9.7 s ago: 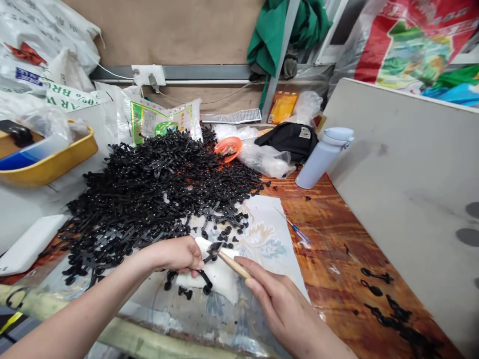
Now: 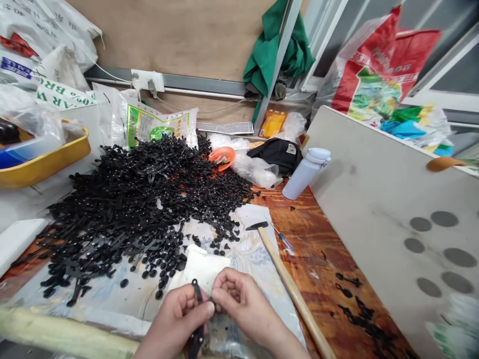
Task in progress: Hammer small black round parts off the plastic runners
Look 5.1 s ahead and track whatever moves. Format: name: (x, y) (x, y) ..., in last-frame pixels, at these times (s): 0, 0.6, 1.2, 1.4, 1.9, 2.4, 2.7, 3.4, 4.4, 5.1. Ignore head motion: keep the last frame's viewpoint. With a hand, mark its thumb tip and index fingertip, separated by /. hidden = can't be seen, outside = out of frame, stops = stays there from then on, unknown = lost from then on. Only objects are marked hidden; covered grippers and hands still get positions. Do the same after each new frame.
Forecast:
wooden-handled hammer: (288, 284) (288, 284) (288, 284) (288, 284) (288, 284) (288, 284) (288, 284) (288, 284) (272, 281) (270, 276)
black branched plastic runner: (199, 319) (173, 322) (174, 320) (175, 322) (174, 326) (176, 324) (177, 325) (175, 327) (178, 319) (183, 318)
small black round part: hidden (218, 256) (195, 265) stops
small black round part: hidden hidden hidden hidden hidden hidden hidden (205, 272) (201, 281) (201, 281)
left hand: (218, 300)/(210, 309) (187, 296)/(183, 313) (188, 297)/(187, 312) (189, 299)/(187, 313) (189, 300)/(187, 313) (190, 300)/(188, 313) (191, 300)/(188, 315) (188, 295)/(183, 317) (191, 284)/(189, 298) (198, 284)/(194, 299)
right hand: (213, 291)/(216, 296) (217, 255)/(214, 261) (221, 242)/(216, 245) (221, 245)/(216, 249) (207, 264)/(203, 266) (228, 252)/(223, 254) (220, 260)/(217, 265) (210, 269)/(208, 275) (258, 257)/(253, 254) (255, 256)/(252, 253)

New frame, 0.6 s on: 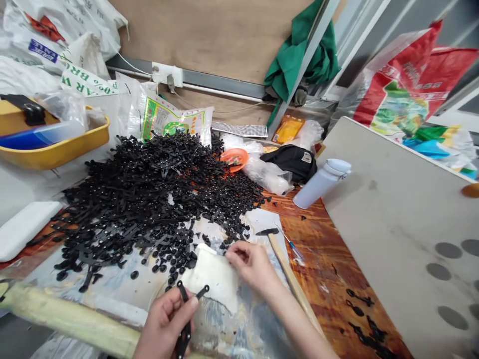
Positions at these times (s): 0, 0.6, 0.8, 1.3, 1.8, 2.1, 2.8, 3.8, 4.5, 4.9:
wooden-handled hammer: (293, 284) (293, 284) (293, 284) (293, 284) (293, 284) (293, 284) (293, 284) (283, 288) (281, 282) (289, 311)
black branched plastic runner: (186, 319) (187, 318) (187, 319) (186, 324) (188, 321) (188, 322) (187, 325) (190, 317) (196, 316) (196, 319)
small black round part: (227, 256) (205, 264) stops
small black round part: hidden hidden hidden hidden hidden hidden (215, 271) (212, 280) stops
left hand: (201, 294)/(194, 311) (202, 296)/(198, 310) (203, 298)/(198, 312) (202, 299)/(198, 311) (204, 299)/(199, 311) (203, 299)/(198, 313) (201, 294)/(193, 315) (204, 283)/(200, 296) (211, 284)/(205, 297) (210, 287)/(202, 301)
right hand: (227, 255)/(224, 261) (231, 243)/(227, 245) (231, 246)/(226, 250) (218, 264)/(213, 265) (239, 253)/(232, 255) (231, 261)/(227, 266) (221, 269)/(219, 275) (269, 262)/(262, 258) (266, 261)/(261, 257) (262, 283)/(247, 266)

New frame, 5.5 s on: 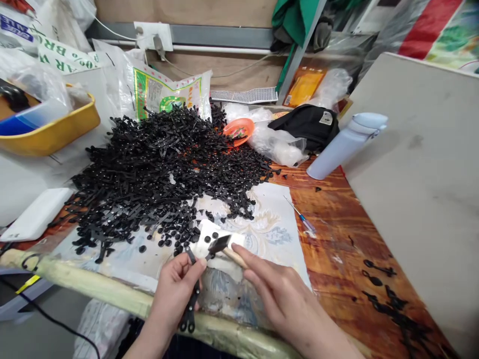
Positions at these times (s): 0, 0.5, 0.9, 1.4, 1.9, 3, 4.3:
wooden-handled hammer: (269, 286) (261, 297) (293, 277) (299, 279) (309, 287) (287, 274) (262, 263)
black branched plastic runner: (193, 287) (191, 283) (194, 272) (214, 265) (218, 265) (208, 262) (208, 270)
small black round part: (215, 260) (217, 265) (219, 270) (233, 277) (234, 277) (226, 272) (227, 283)
left hand: (208, 258)/(196, 275) (207, 256)/(193, 274) (208, 261)/(198, 281) (227, 258)/(212, 275) (232, 258)/(215, 272) (221, 255)/(205, 267) (221, 262)/(205, 277)
right hand: (251, 275)/(233, 248) (248, 277)/(231, 251) (274, 252)/(264, 235) (276, 256)/(264, 238) (276, 256)/(265, 237) (254, 255)/(249, 247) (235, 249)/(234, 252)

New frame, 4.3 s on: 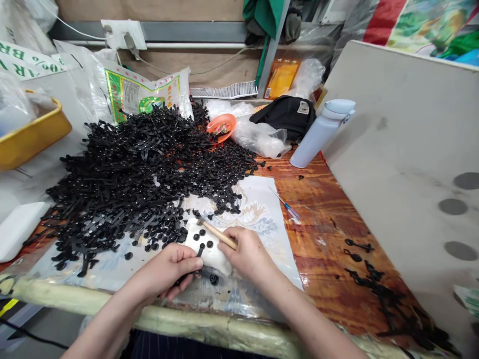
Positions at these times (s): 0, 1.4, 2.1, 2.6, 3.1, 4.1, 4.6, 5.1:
black branched plastic runner: (193, 269) (200, 263) (201, 260) (202, 261) (199, 261) stops
left hand: (206, 259)/(191, 277) (213, 253)/(200, 270) (215, 251)/(199, 267) (215, 252)/(202, 268) (209, 252)/(194, 269) (209, 251)/(196, 267) (211, 256)/(195, 268) (211, 252)/(194, 264)
right hand: (222, 245)/(221, 248) (224, 244)/(223, 245) (223, 245)/(223, 245) (223, 244)/(223, 243) (222, 246)/(218, 245) (215, 246)/(207, 242) stops

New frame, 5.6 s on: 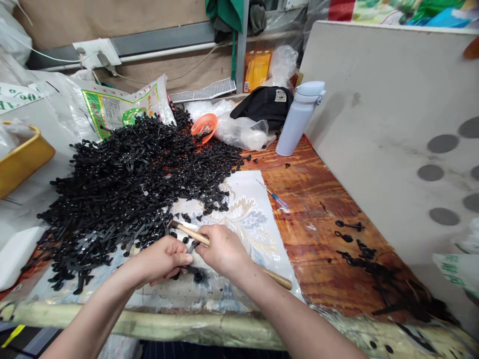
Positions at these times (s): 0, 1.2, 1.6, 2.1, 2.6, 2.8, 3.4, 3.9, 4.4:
wooden-handled hammer: (227, 253) (226, 252) (227, 252) (240, 249) (242, 265) (242, 263) (240, 263) (221, 261) (235, 266)
black branched plastic runner: (185, 263) (184, 262) (184, 261) (182, 266) (178, 270) (180, 270) (177, 269) (184, 289) (183, 268)
small black round part: (198, 276) (197, 275) (197, 276) (195, 278) (189, 283) (192, 280) (187, 282) (189, 308) (183, 302)
left hand: (200, 257)/(181, 267) (195, 255)/(178, 268) (196, 256)/(177, 265) (195, 260)/(178, 269) (191, 263)/(176, 270) (195, 262)/(178, 269) (193, 264)/(176, 273) (191, 282)/(169, 289) (175, 276)/(166, 240)
right hand: (203, 247)/(197, 244) (203, 246)/(198, 243) (202, 248)/(198, 245) (215, 241)/(203, 232) (225, 257)/(206, 238) (224, 254)/(205, 231) (221, 256)/(204, 236) (195, 266)/(199, 262) (204, 276)/(208, 272)

